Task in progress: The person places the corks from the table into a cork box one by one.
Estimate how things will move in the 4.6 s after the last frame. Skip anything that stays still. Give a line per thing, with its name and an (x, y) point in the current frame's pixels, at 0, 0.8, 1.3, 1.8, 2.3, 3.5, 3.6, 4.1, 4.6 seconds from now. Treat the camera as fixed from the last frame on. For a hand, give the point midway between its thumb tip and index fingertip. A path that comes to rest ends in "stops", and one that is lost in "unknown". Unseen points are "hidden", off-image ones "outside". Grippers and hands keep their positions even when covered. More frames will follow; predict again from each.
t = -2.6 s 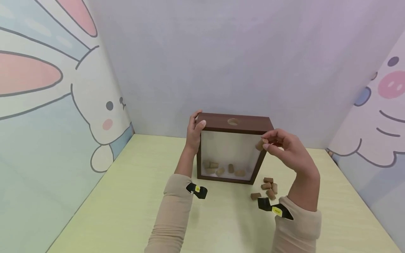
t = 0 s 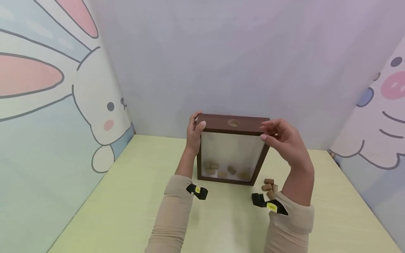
brown cork: (275, 189) (275, 189) (275, 189) (275, 189) (276, 190) (278, 190) (278, 189) (275, 170) (276, 158)
right hand: (265, 132) (278, 161) (281, 175) (280, 184) (279, 188) (281, 191) (281, 189) (278, 171) (278, 158)

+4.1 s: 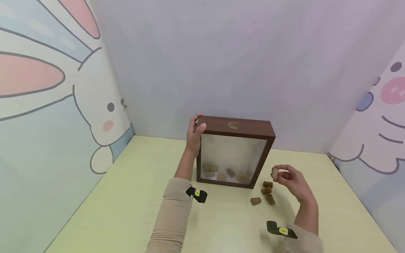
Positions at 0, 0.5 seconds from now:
brown cork: (275, 173) (276, 161)
right hand: (277, 174) (278, 160)

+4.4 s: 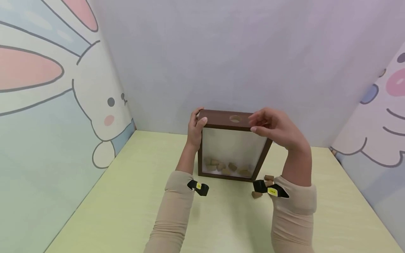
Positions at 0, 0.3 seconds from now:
right hand: (253, 125) (266, 136)

